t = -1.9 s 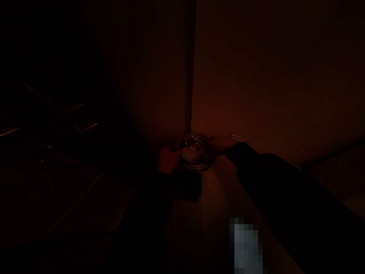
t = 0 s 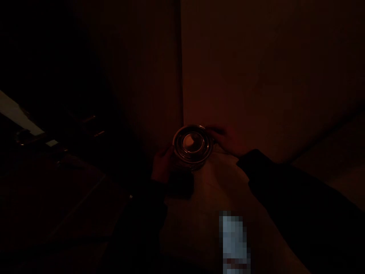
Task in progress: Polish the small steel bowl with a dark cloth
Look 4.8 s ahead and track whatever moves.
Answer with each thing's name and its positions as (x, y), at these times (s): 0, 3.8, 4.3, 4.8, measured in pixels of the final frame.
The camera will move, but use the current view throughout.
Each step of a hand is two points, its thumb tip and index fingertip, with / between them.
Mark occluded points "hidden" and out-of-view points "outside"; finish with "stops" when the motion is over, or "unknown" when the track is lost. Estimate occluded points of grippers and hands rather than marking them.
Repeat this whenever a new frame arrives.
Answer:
small steel bowl: (193, 143) (231, 186) stops
left hand: (176, 146)/(176, 143) (217, 177)/(218, 175) (215, 179)/(216, 174) (213, 190)/(214, 185)
right hand: (206, 130)/(201, 130) (250, 180)/(244, 175) (250, 181)/(244, 176) (254, 182)/(249, 178)

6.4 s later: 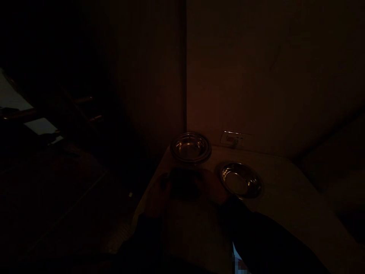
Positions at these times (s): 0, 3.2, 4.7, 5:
dark cloth: (184, 183) (233, 186) (244, 192) (245, 189)
left hand: (170, 180)/(168, 173) (217, 174)/(207, 161) (243, 178)/(235, 168) (245, 173)/(236, 164)
right hand: (195, 177)/(192, 172) (248, 174)/(245, 161) (252, 182)/(239, 172) (260, 174)/(256, 152)

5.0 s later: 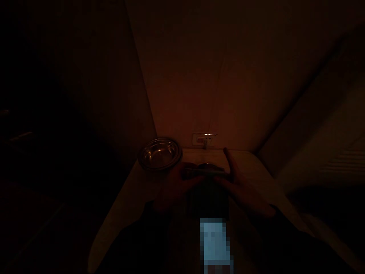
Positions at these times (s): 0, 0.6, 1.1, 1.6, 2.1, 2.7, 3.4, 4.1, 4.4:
small steel bowl: (208, 175) (208, 175) (206, 176) (204, 177) (203, 178) stops
dark cloth: (208, 190) (226, 171) (222, 167) (224, 159) (211, 178) (211, 179) (209, 180) stops
left hand: (204, 176)/(198, 167) (187, 163)/(187, 165) (193, 171)/(196, 173) (192, 172)/(196, 169) (192, 172)/(197, 172) (192, 171)/(197, 172) (191, 171)/(197, 174) stops
right hand: (215, 175)/(215, 153) (235, 161)/(231, 159) (226, 175)/(218, 162) (222, 168)/(218, 155) (209, 188)/(203, 181) (206, 186)/(201, 183) (204, 187)/(199, 181) (203, 192)/(197, 192) (202, 191)/(196, 191)

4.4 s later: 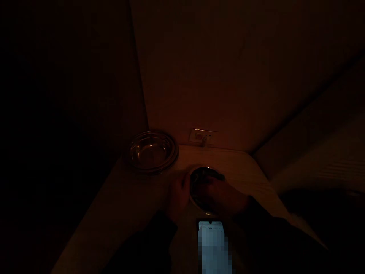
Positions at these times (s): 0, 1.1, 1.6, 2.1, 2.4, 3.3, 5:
small steel bowl: (208, 190) (205, 177) stops
dark cloth: (206, 184) (204, 174) stops
left hand: (189, 173)/(194, 179) (189, 165)/(194, 164) (188, 165)/(193, 164) (189, 165)/(193, 165) (190, 165)/(194, 164) (188, 165)/(192, 165) (187, 167)/(191, 164)
right hand: (201, 197)/(193, 197) (203, 180)/(198, 179) (200, 187)/(195, 188) (199, 184)/(193, 185) (203, 180)/(197, 178) (202, 189)/(194, 190) (201, 182)/(193, 179)

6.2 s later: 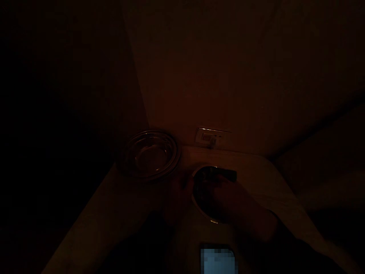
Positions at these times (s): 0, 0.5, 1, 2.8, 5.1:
right hand: (210, 194)/(201, 189) (211, 200)/(201, 201) (210, 203)/(200, 202) (210, 194)/(203, 191) (213, 193)/(204, 188)

